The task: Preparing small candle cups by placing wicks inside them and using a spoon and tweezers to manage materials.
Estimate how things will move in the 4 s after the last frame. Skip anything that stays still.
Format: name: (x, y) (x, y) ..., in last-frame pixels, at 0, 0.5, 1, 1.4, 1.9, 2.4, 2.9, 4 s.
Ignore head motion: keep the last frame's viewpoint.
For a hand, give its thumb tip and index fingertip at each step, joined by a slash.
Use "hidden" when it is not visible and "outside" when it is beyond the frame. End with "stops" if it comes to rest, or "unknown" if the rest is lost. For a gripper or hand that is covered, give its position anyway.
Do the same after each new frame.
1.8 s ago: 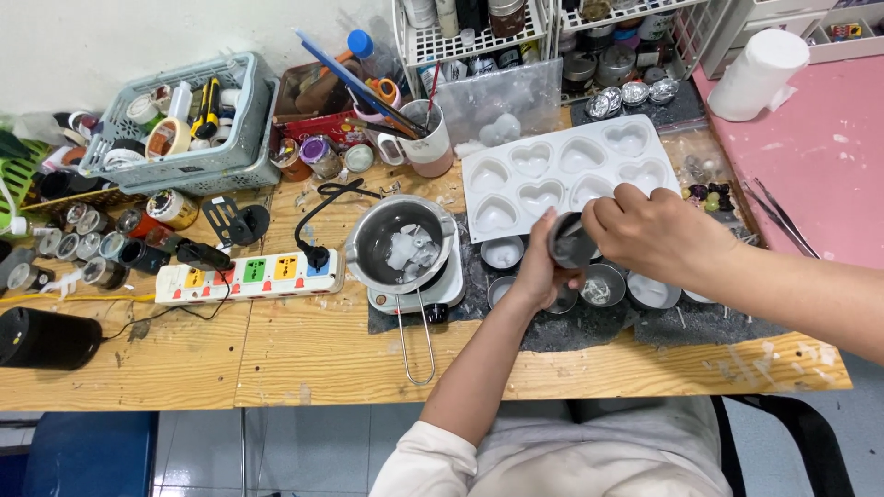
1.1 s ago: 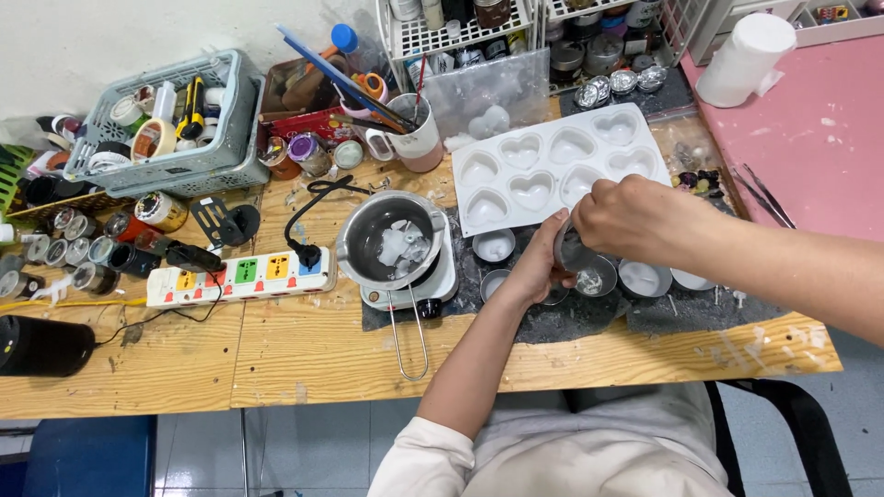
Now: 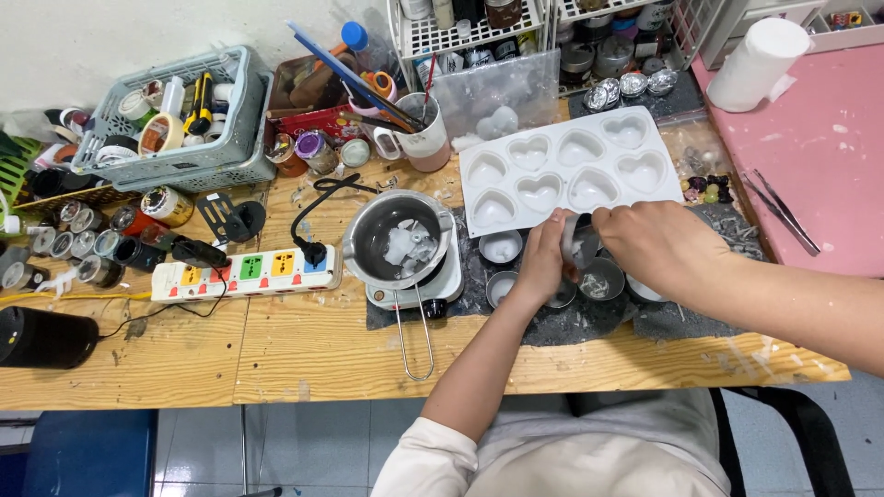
metal spoon: (583, 229) (604, 240) (611, 249) (616, 255) (591, 247) (444, 209) (437, 207) (675, 149)
small metal candle cup: (580, 240) (589, 247) (596, 251) (599, 252) (570, 230) (579, 242) (573, 245) (566, 245)
left hand: (555, 210)/(585, 230) (572, 220)/(594, 234) (586, 231)/(598, 233) (583, 235)/(605, 231) (526, 213)/(567, 207) (537, 215)/(577, 229) (547, 213)/(584, 236) (542, 208)/(599, 241)
right hand: (622, 234)/(624, 231) (617, 250)/(629, 253) (603, 262)/(629, 283) (601, 262)/(628, 294) (591, 243)/(613, 283) (446, 212)/(480, 221) (422, 242)/(476, 207) (705, 110)/(684, 162)

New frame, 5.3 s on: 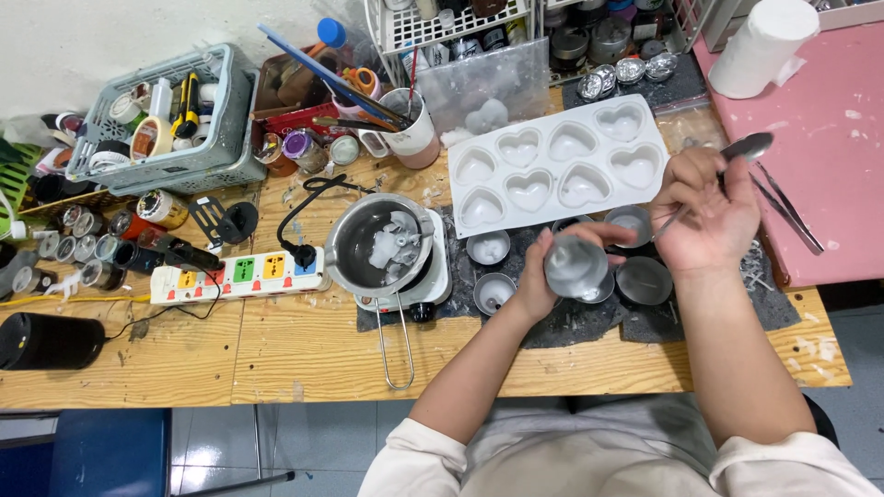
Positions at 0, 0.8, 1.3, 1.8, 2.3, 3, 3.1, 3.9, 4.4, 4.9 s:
metal spoon: (718, 168) (565, 230) (573, 237) (579, 242) (585, 248) (657, 287) (663, 288) (678, 299) (677, 299) (677, 285)
small metal candle cup: (575, 266) (564, 237) (561, 240) (580, 251) (577, 251) (582, 246) (580, 247) (588, 247) (594, 249) (569, 234)
left hand: (542, 226)/(600, 259) (534, 204)/(579, 240) (548, 204)/(567, 249) (568, 213)/(598, 240) (557, 211)/(590, 235) (556, 230)/(592, 220) (556, 235)/(592, 220) (569, 214)/(595, 232) (574, 225)/(609, 228) (544, 243)/(567, 207)
right hand: (744, 149)/(725, 169) (618, 232)/(593, 209) (605, 227)/(602, 218) (614, 255)/(614, 250) (589, 254)/(595, 257) (596, 252)/(593, 277) (600, 247)/(597, 276) (590, 254)/(594, 278) (610, 253)/(605, 278) (603, 234)/(605, 270)

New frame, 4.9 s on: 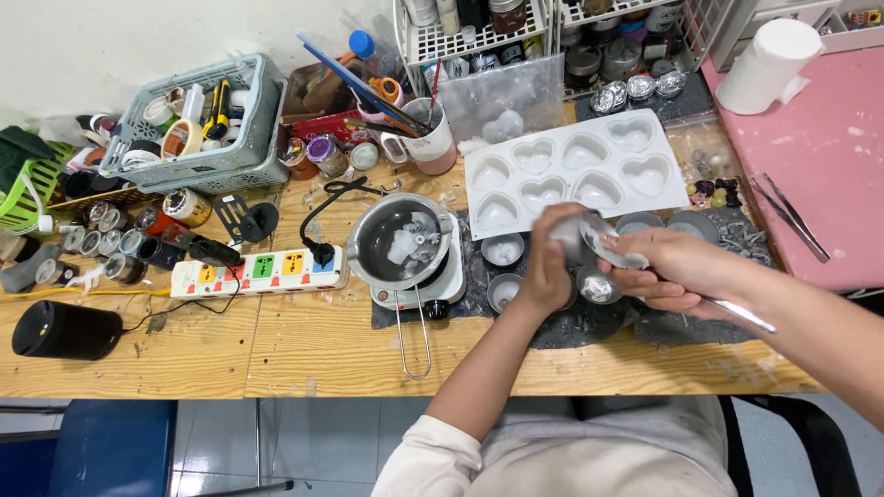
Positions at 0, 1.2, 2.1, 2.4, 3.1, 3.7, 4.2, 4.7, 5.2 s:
metal spoon: (680, 287) (430, 214) (599, 218) (591, 253) (581, 254) (589, 254) (598, 253) (666, 309) (692, 304)
small metal candle cup: (577, 237) (587, 199) (567, 244) (564, 248) (576, 251) (584, 261) (589, 265) (588, 260) (604, 253)
left hand: (554, 244)/(576, 213) (575, 225)/(577, 203) (541, 213)/(582, 231) (532, 210)/(583, 230) (550, 223)/(583, 234) (568, 230)/(595, 243) (573, 234)/(596, 249) (566, 235)/(598, 237) (578, 251)/(617, 222)
right hand: (610, 237)/(611, 271) (421, 232)/(463, 202) (663, 216)/(623, 190) (656, 261)/(611, 222) (631, 245)/(628, 238) (627, 275)/(630, 268) (604, 274)/(617, 277) (598, 266)/(604, 296) (626, 259)/(624, 291)

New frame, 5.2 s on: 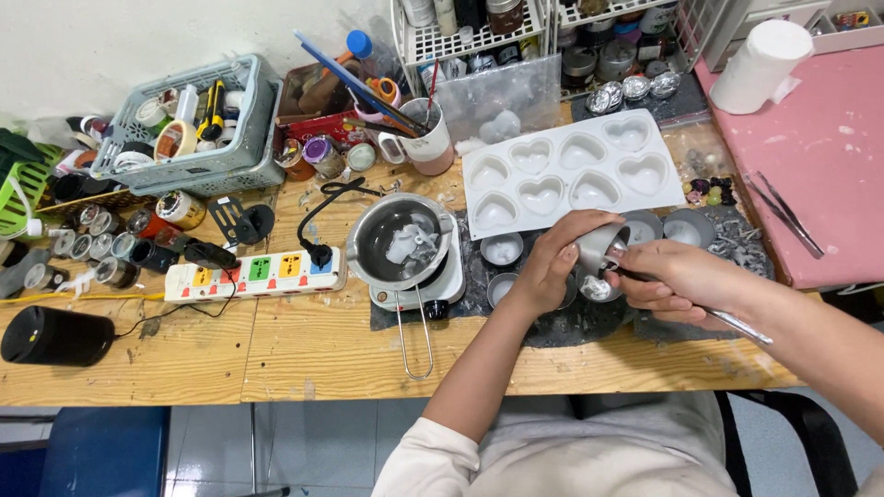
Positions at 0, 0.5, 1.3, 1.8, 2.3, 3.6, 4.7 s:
metal spoon: (684, 298) (696, 327) (656, 289) (367, 218) (354, 184) (557, 223) (743, 187)
small metal candle cup: (599, 248) (593, 274) (569, 231) (567, 235) (565, 239) (541, 249) hidden
left hand: (574, 247)/(611, 218) (585, 224)/(601, 256) (527, 215)/(565, 205) (572, 237)/(577, 242) (534, 210)/(581, 217) (532, 257)/(525, 239) (584, 249)/(559, 218)
right hand: (619, 255)/(617, 287) (600, 275)/(615, 309) (608, 234)/(620, 271) (419, 224)/(438, 204) (466, 172)/(464, 168) (555, 235)/(564, 230) (726, 212)/(740, 187)

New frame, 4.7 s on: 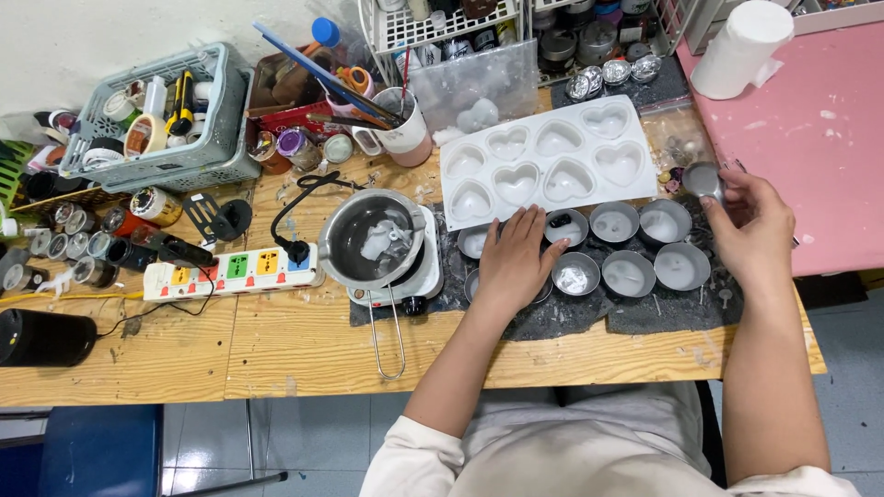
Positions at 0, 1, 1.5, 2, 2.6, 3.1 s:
metal spoon: (707, 185) (663, 233) stops
metal candle cup with dark spot: (565, 228) (561, 228) (566, 226) (565, 226) (561, 220) (604, 177)
left hand: (563, 243)/(539, 211) (534, 254)/(536, 226) (541, 256)/(540, 222) (554, 259)/(540, 225) (554, 259)/(543, 236) (551, 260)/(545, 243)
right hand: (707, 201)/(722, 175) (558, 245)/(591, 209) (566, 250)/(584, 213) (559, 247)/(584, 210) (557, 240)/(570, 241) (602, 195)/(610, 198)

